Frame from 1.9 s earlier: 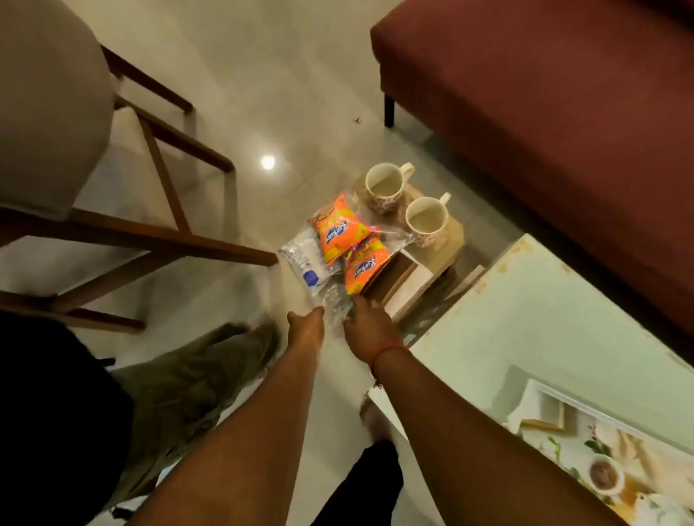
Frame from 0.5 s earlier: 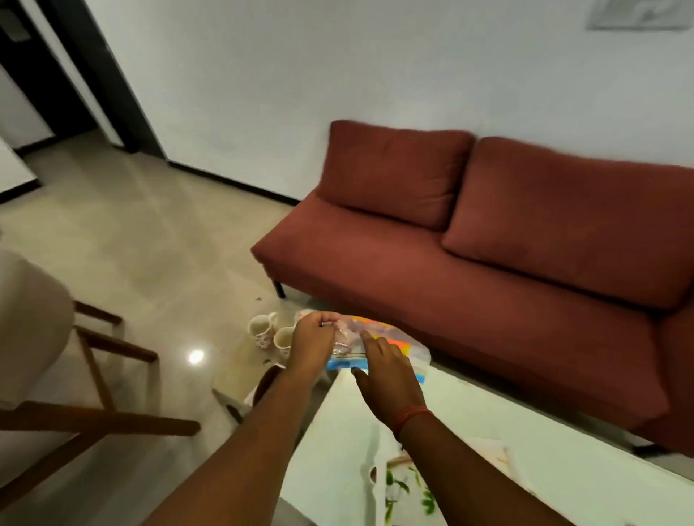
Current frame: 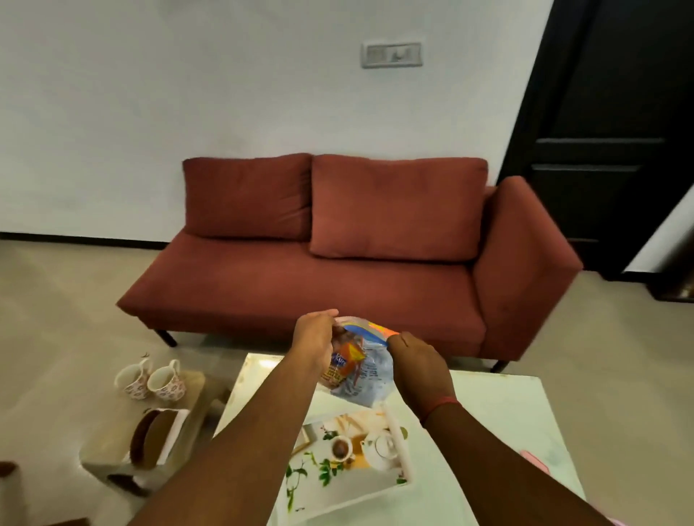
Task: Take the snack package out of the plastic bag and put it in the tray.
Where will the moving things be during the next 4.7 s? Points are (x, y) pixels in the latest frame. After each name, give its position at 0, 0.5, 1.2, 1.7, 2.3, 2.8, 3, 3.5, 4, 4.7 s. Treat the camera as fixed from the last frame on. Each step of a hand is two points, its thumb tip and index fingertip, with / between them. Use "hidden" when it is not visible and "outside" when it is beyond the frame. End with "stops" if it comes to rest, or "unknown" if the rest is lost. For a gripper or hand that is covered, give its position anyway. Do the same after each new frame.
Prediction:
clear zip bag with blue seal: (360, 363) (381, 364) (345, 366) (383, 385) (376, 386) (315, 397) (303, 407) (269, 445) (316, 432) (401, 418)
orange Kurkure snack packet: hidden hidden hidden hidden hidden (321, 375) (369, 381) (340, 447) (353, 455) (353, 455)
left hand: (333, 324)/(341, 315) (359, 339)/(366, 346) (342, 332)/(352, 344) (327, 351)/(333, 350) (342, 344)/(350, 342) (287, 364)/(292, 361) (268, 384)/(268, 383) (228, 424)/(233, 420) (283, 410)/(285, 408) (352, 387)/(354, 384)
right hand: (403, 371)/(394, 360) (372, 342)/(373, 346) (349, 342)/(347, 351) (448, 355)/(448, 362) (364, 388)/(370, 387) (356, 365)/(341, 359) (405, 383)/(392, 374) (357, 450)/(348, 443) (364, 426)/(354, 422) (371, 414)/(376, 411)

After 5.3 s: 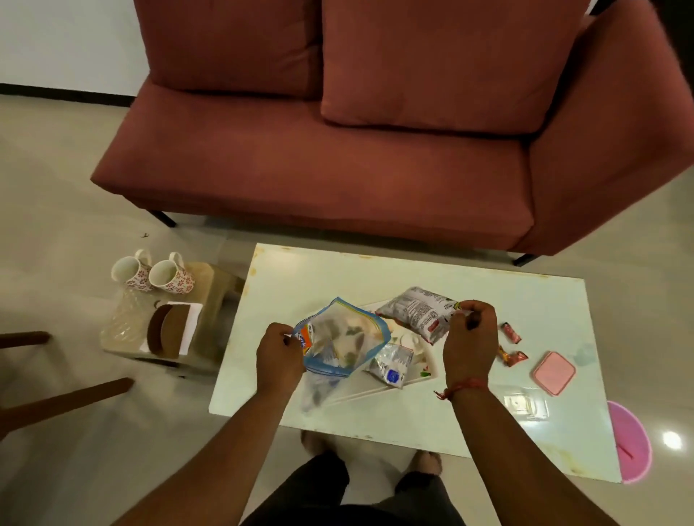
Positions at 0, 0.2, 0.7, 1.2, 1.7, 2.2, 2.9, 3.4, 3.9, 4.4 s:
clear zip bag with blue seal: (338, 345) (313, 351) (321, 355) (436, 377) (437, 367) (337, 329) (287, 330) (396, 348) (409, 354) (318, 342)
pink Tedhe Medhe snack packet: (420, 312) (395, 336) (381, 332) stops
orange Kurkure snack packet: hidden hidden hidden hidden hidden (442, 293) (349, 362) (349, 365) (349, 368) (349, 371)
orange Kurkure snack packet: hidden hidden hidden hidden hidden (330, 346) (274, 344) (369, 359) (395, 356) (404, 307)
left hand: (292, 342)/(295, 336) (269, 343)/(273, 337) (275, 343)/(278, 337) (374, 343)/(383, 341) (371, 329)/(375, 323) (282, 321)/(284, 316) (240, 316)/(242, 312) (348, 316)/(350, 314) (354, 332)/(357, 327) (259, 345)/(264, 335)
right hand: (462, 316)/(462, 306) (412, 338)/(409, 328) (407, 351)/(404, 342) (393, 362)/(380, 338) (413, 340)/(400, 331) (463, 304)/(452, 304) (378, 329)/(376, 329) (378, 354)/(379, 347) (403, 331)/(403, 333) (432, 304)/(427, 308)

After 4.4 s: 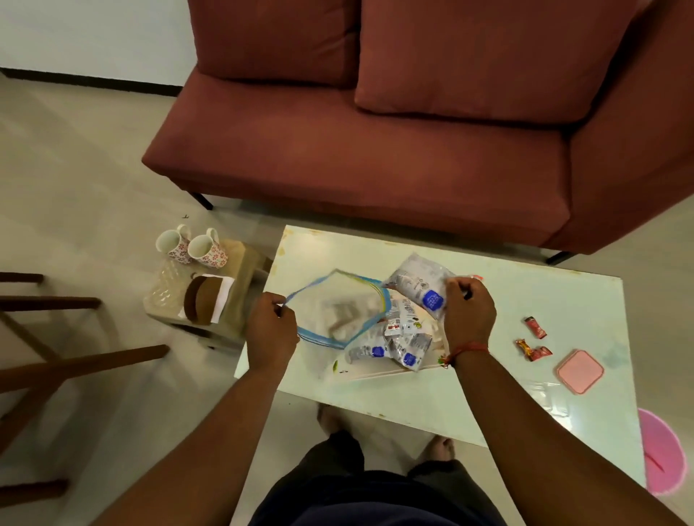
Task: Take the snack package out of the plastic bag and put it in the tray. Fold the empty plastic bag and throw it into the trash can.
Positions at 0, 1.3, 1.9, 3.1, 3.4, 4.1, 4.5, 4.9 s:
clear zip bag with blue seal: (338, 310) (370, 267) (412, 288) (468, 252) (468, 247) (488, 252) (475, 202) (461, 248)
orange Kurkure snack packet: (424, 284) hidden (373, 309) stops
left hand: (284, 309)/(289, 299) (329, 280)/(324, 266) (346, 275)/(337, 253) (388, 199)/(391, 206) (372, 185)/(374, 188) (416, 173)/(419, 175) (433, 172)/(410, 154) (425, 198)/(436, 189)
right hand: (452, 282)/(447, 286) (367, 315)/(379, 284) (496, 291)/(493, 299) (655, 169)/(659, 145) (571, 232)/(580, 215) (565, 241)/(573, 205) (516, 177)/(514, 155) (526, 241)/(510, 218)

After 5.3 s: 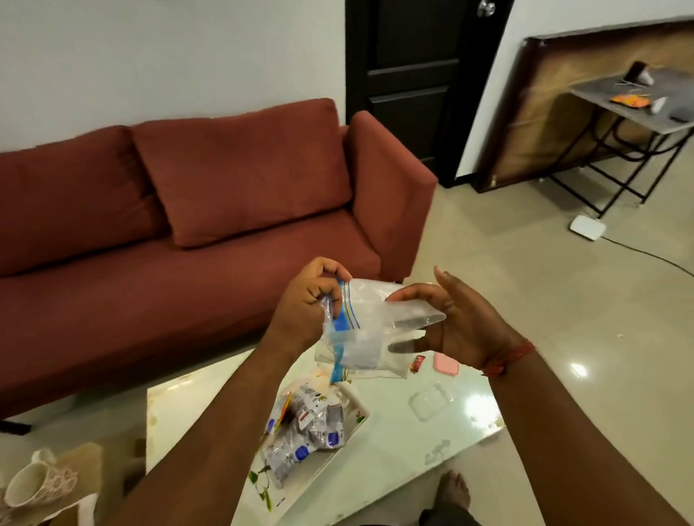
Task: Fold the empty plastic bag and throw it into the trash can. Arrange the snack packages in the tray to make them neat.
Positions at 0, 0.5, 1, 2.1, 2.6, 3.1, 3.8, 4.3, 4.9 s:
clear zip bag with blue seal: (371, 329) (487, 302) (542, 345) (506, 379) (518, 376) (518, 376) hidden hidden hidden
pink Tedhe Medhe snack packet: (312, 403) hidden hidden hidden hidden hidden hidden (318, 375) (323, 369)
left hand: (332, 305)/(345, 310) (484, 284)/(467, 285) (530, 333)/(527, 328) (509, 342)/(502, 334) (464, 342)/(450, 326) (333, 377)/(314, 358) (307, 382)/(291, 365) (322, 391)/(319, 382) (311, 389)/(310, 375)
right hand: (422, 282)/(395, 302) (500, 318)/(491, 288) (554, 351)/(569, 340) (498, 392)/(496, 382) (479, 344)/(486, 336) (342, 368)/(348, 349) (316, 406)/(305, 391) (328, 366)/(333, 368) (351, 399)/(342, 390)

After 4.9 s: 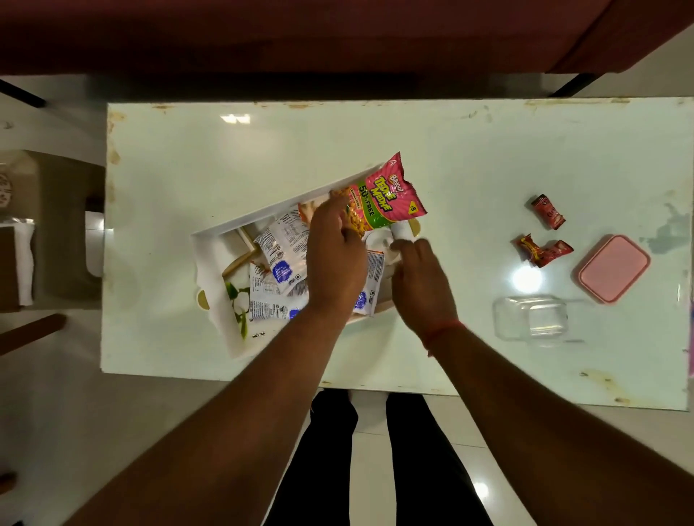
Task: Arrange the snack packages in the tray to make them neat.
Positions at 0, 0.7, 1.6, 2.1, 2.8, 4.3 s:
orange Kurkure snack packet: (370, 282) (374, 281) (411, 260) (424, 256) stops
orange Kurkure snack packet: (273, 296) (273, 296) (273, 296) (273, 296) (273, 296) (262, 306)
orange Kurkure snack packet: (284, 251) (284, 251) (284, 251) (285, 258) (267, 244) (345, 210)
left hand: (342, 228)/(350, 200) (331, 300)/(340, 277) (387, 286)/(390, 265) (273, 284)/(273, 267) (232, 269)/(231, 252) (236, 283)/(248, 268)
right hand: (406, 268)/(398, 246) (413, 295)/(419, 291) (440, 253)/(451, 236) (331, 297)/(314, 260) (311, 236)/(304, 232) (293, 282)/(300, 283)

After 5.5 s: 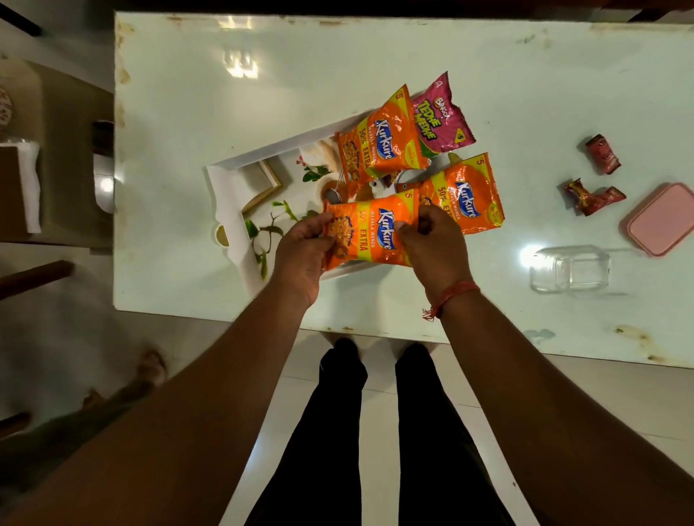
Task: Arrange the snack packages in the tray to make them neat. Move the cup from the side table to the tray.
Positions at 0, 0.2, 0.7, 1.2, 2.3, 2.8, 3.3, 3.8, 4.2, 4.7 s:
orange Kurkure snack packet: (372, 230) (395, 223) (409, 208) (403, 213) (417, 217) stops
white mug with red pattern: hidden hidden hidden hidden outside outside outside outside (249, 108) (307, 140)
white mug with red pattern: hidden hidden hidden hidden outside outside outside (9, 112) (239, 207) (306, 221)
left hand: (335, 241)/(337, 219) (367, 238)/(365, 218) (398, 230)/(399, 207) (371, 226)/(369, 197) outside outside outside (49, 47)/outside (261, 158)/(292, 124) (295, 182)/(327, 154)
right hand: (401, 218)/(405, 212) (425, 208)/(428, 197) (435, 201)/(447, 178) (430, 211)/(448, 179) (13, 176)/(27, 114) outside outside (84, 165)/(76, 86) (256, 248)/(273, 180) (289, 251)/(318, 201)

